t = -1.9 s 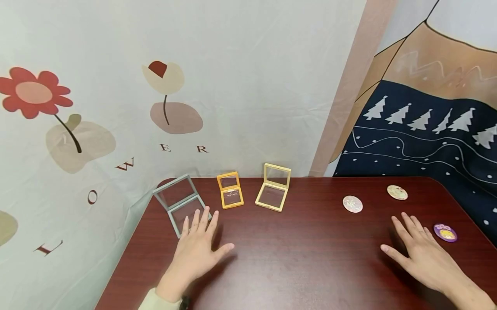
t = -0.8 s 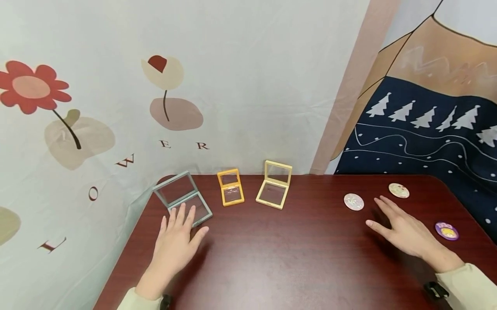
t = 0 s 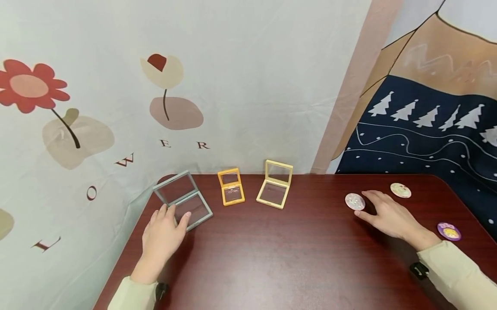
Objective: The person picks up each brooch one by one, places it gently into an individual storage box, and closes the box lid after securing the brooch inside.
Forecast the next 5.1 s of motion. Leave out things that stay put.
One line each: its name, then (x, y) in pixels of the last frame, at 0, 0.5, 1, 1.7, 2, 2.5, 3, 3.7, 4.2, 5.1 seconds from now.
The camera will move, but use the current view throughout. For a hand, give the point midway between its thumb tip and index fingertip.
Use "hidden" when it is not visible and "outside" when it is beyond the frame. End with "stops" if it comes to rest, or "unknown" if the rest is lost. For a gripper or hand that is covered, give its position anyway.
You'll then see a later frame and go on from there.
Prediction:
gray hinged storage box: (184, 200) (184, 200) (184, 200) (183, 200) (183, 201) (183, 201) (183, 205) (187, 212) (191, 219) (205, 229)
pale pink round brooch: (355, 201) (355, 201) (355, 201) (355, 202) (356, 201) (358, 199) (356, 196) (351, 196) (344, 200) (323, 211)
left hand: (174, 210) (170, 217) (166, 225) (167, 227) (167, 228) (167, 229) (168, 232) (169, 240) (175, 246) (186, 255)
right hand: (353, 203) (348, 200) (349, 203) (349, 204) (349, 203) (351, 200) (348, 196) (343, 197) (336, 200) (314, 212)

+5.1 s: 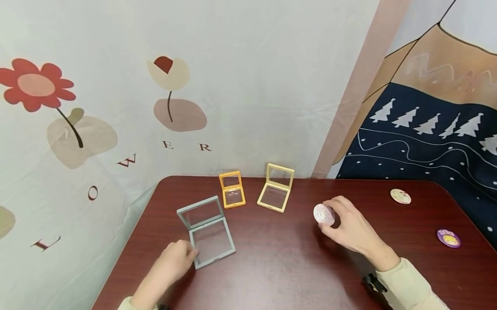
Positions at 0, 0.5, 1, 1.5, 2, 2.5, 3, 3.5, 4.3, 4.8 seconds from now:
gray hinged storage box: (207, 231) (219, 235) (234, 237) (248, 241) (260, 243) (271, 244) (281, 246) (288, 247) (292, 249) (292, 249)
pale pink round brooch: (325, 215) (314, 218) (308, 223) (303, 228) (301, 234) (297, 243) (292, 254) (291, 258) stops
left hand: (187, 257) (195, 259) (209, 260) (222, 262) (235, 264) (245, 265) (254, 265) (260, 266) (264, 267) (264, 268)
right hand: (316, 215) (305, 219) (299, 224) (295, 229) (292, 236) (288, 244) (282, 255) (281, 259) (283, 259) (285, 256)

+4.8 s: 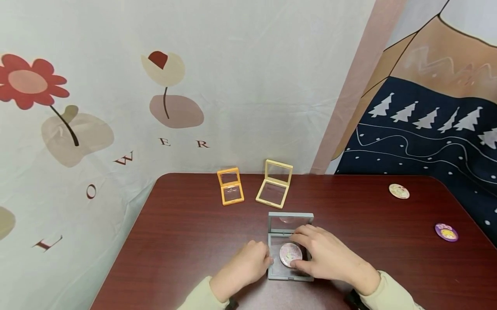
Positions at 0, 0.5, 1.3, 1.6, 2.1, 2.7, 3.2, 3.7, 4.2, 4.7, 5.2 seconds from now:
gray hinged storage box: (290, 245) (290, 246) (290, 247) (290, 251) (290, 254) stops
left hand: (263, 264) (263, 265) (263, 265) (263, 264) (260, 264) (257, 261) (257, 264) (258, 265) (260, 270) (263, 275) (264, 275)
right hand: (283, 252) (294, 232) (301, 218) (303, 227) (304, 245) (303, 267) (302, 275) (302, 278) (313, 278) (309, 279) (309, 280)

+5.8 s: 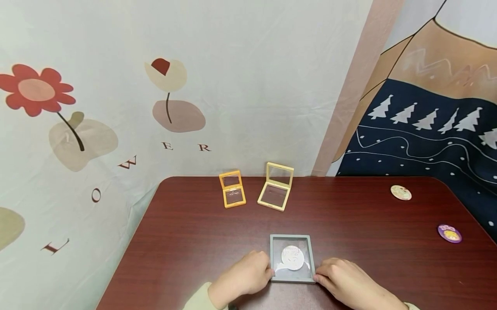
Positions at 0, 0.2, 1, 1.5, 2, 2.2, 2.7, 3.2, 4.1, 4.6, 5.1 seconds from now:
left hand: (263, 277) (264, 277) (258, 268) (240, 239) (231, 216) (227, 209) (222, 199) (219, 199) (219, 204) stops
right hand: (311, 282) (310, 274) (363, 241) (399, 236) (420, 227) (424, 224) (432, 226) (434, 229) (445, 232) (444, 235) (442, 229)

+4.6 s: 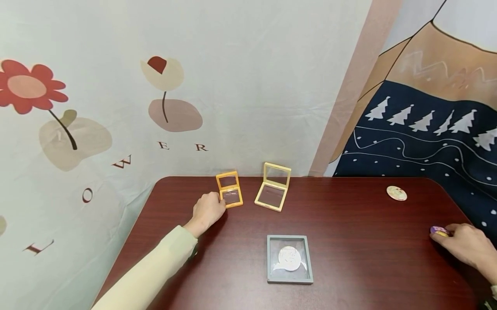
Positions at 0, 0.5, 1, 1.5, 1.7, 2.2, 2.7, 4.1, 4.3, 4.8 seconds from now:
small orange hinged storage box: (229, 189) (230, 192) (230, 194) (230, 199) (230, 202) (230, 207) (232, 213) (236, 227) (236, 229) (237, 235)
purple and yellow round brooch: (440, 232) (440, 228) (434, 223) (419, 218) (413, 217) (400, 216) (384, 216) (338, 221) (332, 223) (317, 227)
left hand: (215, 205) (215, 207) (214, 210) (214, 215) (213, 218) (213, 224) (214, 229) (216, 243) (217, 245) (217, 252)
right hand: (438, 236) (436, 229) (431, 223) (413, 219) (405, 218) (391, 217) (375, 216) (330, 223) (323, 225) (308, 229)

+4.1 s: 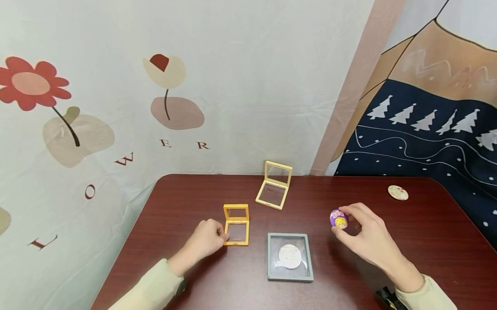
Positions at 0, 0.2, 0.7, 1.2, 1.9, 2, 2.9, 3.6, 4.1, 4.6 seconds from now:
small orange hinged storage box: (237, 225) (237, 227) (238, 232) (239, 236) (240, 244) (240, 245) (242, 249) stops
purple and yellow round brooch: (339, 220) (333, 221) (318, 225) (299, 229) (268, 234) (265, 235) (246, 251) (243, 258) stops
left hand: (217, 240) (218, 243) (218, 250) (219, 254) (220, 262) (220, 263) (220, 269) stops
right hand: (330, 222) (324, 223) (309, 227) (289, 231) (259, 236) (256, 237) (238, 251) (235, 261) (236, 263) (237, 265)

